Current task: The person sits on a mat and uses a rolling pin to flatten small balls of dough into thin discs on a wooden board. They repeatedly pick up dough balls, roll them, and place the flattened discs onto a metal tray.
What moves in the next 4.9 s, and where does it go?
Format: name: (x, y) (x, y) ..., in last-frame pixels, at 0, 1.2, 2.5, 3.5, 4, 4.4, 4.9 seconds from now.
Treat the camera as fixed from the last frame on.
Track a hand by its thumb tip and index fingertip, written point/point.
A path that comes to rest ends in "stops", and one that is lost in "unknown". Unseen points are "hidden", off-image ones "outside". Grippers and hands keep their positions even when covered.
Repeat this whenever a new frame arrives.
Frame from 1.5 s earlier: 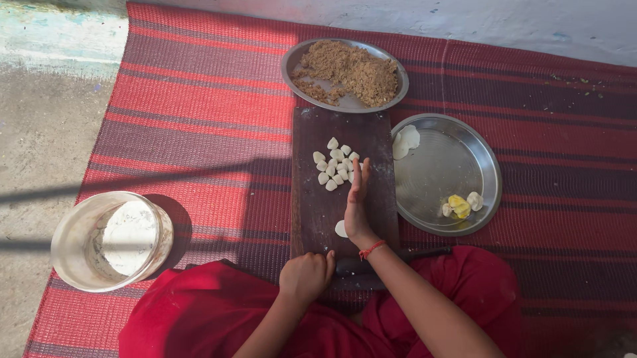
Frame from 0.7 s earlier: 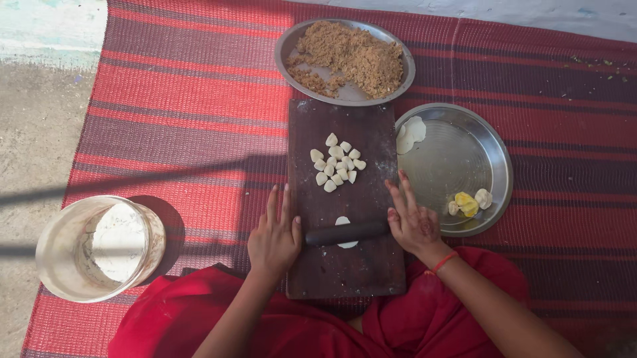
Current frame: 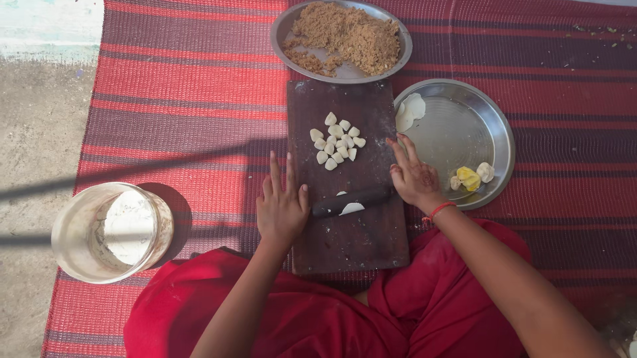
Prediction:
dark rolling pin: (350, 202) (367, 259) (358, 182) (368, 260) (356, 204) (355, 197) (354, 192)
small white dough piece: (349, 204) (336, 189) (362, 185) (353, 191) (338, 203) stops
left hand: (304, 188)/(289, 157) (330, 256)/(314, 271) (312, 162)/(297, 135) (345, 281)/(323, 257) (306, 196)/(296, 185) (304, 193)/(288, 165) (309, 185)/(291, 166)
right hand: (396, 170)/(392, 142) (350, 198)/(346, 192) (402, 152)/(399, 126) (356, 204)/(351, 190) (400, 174)/(402, 159) (393, 167)/(387, 146) (390, 155)/(385, 130)

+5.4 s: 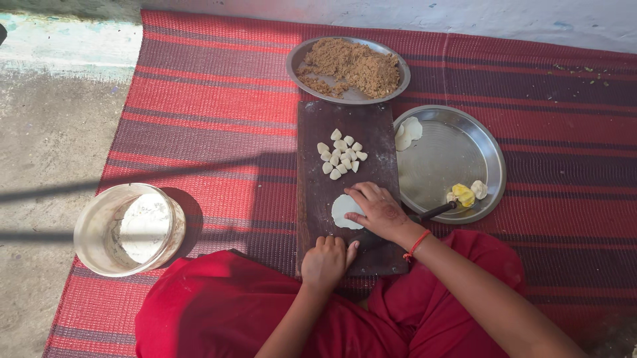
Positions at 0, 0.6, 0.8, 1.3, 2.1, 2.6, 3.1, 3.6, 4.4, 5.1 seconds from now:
dark rolling pin: (380, 237) (389, 248) (391, 248) (390, 253) (396, 251) (366, 222) (357, 197) (366, 205) (375, 251) (358, 226)
small white dough piece: (348, 212) (395, 147) (411, 128) stops
small white dough piece: (355, 166) (355, 166) (355, 166) (354, 214) (354, 215) (354, 215) (356, 215) (357, 217) (354, 227) (350, 218)
left hand: (356, 243)/(337, 254) (360, 251)/(336, 258) (363, 251)/(338, 257) (361, 254)/(337, 258) (356, 253)/(340, 260) (329, 213)/(316, 232) (314, 178)/(303, 156) (327, 184)/(315, 157) (339, 244)/(323, 258) (313, 214)/(298, 195)
right hand: (350, 212)/(352, 188) (410, 143)/(413, 134) (370, 165)/(376, 153) (346, 220)/(350, 210) (312, 191)/(329, 157) (395, 196)/(384, 192) (400, 181)/(396, 158) (407, 187)/(404, 161) (349, 223)/(357, 218) (394, 204)/(390, 181)

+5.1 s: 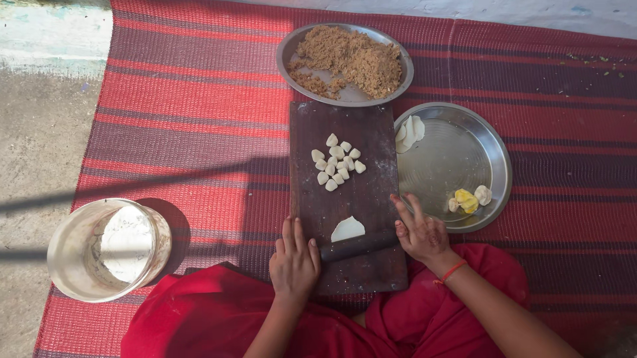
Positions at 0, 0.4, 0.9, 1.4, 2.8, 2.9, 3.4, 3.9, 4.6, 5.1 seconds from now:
dark rolling pin: (358, 246) (360, 243) (365, 244) (377, 273) (384, 275) (381, 274) (388, 265) (356, 212) (355, 215) (366, 250)
small white dough piece: (348, 231) (349, 228) (346, 224) (345, 229) (426, 133) stops
small white dough piece: (359, 166) (359, 166) (359, 166) (359, 166) (355, 231) (353, 231) (353, 227) (352, 224) (354, 230) (349, 226)
left hand: (309, 235)/(293, 214) (313, 229)/(299, 199) (320, 243)/(310, 247) (334, 263)/(323, 279) (336, 265)/(327, 279) (335, 264)/(326, 279) (338, 261)/(326, 278) (307, 195)/(298, 215) (306, 197)/(290, 166) (327, 249)/(315, 262)
right hand: (395, 220)/(392, 195) (399, 220)/(392, 193) (409, 221)/(404, 199) (338, 233)/(346, 216) (343, 237)/(348, 212) (350, 198)/(351, 177) (321, 175)/(347, 148) (397, 197)/(399, 179) (401, 184)/(397, 154) (401, 220)/(403, 197)

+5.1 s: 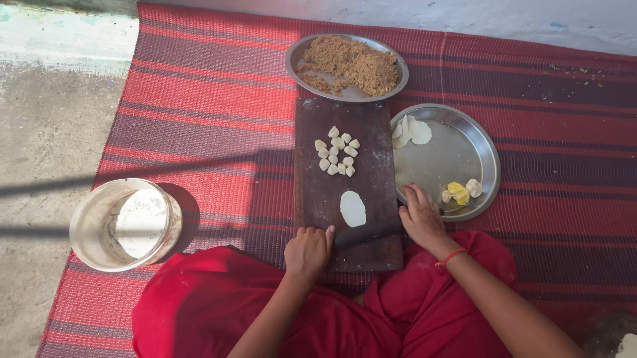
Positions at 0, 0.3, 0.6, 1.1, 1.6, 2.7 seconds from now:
dark rolling pin: (367, 232) (369, 251) (371, 249) (356, 211) (359, 229) (366, 253)
small white dough piece: (352, 209) (353, 213) (355, 227) (351, 220) (353, 224) (362, 238)
left hand: (331, 228)/(320, 242) (332, 241)/(320, 256) (331, 240)/(319, 257) (310, 193)/(300, 195) (317, 225)/(304, 201) (333, 250)/(314, 251)
right hand: (399, 205)/(401, 185) (345, 207)/(351, 193) (351, 222)/(354, 216) (395, 194)/(397, 177) (394, 205)/(392, 183) (362, 227)/(360, 227)

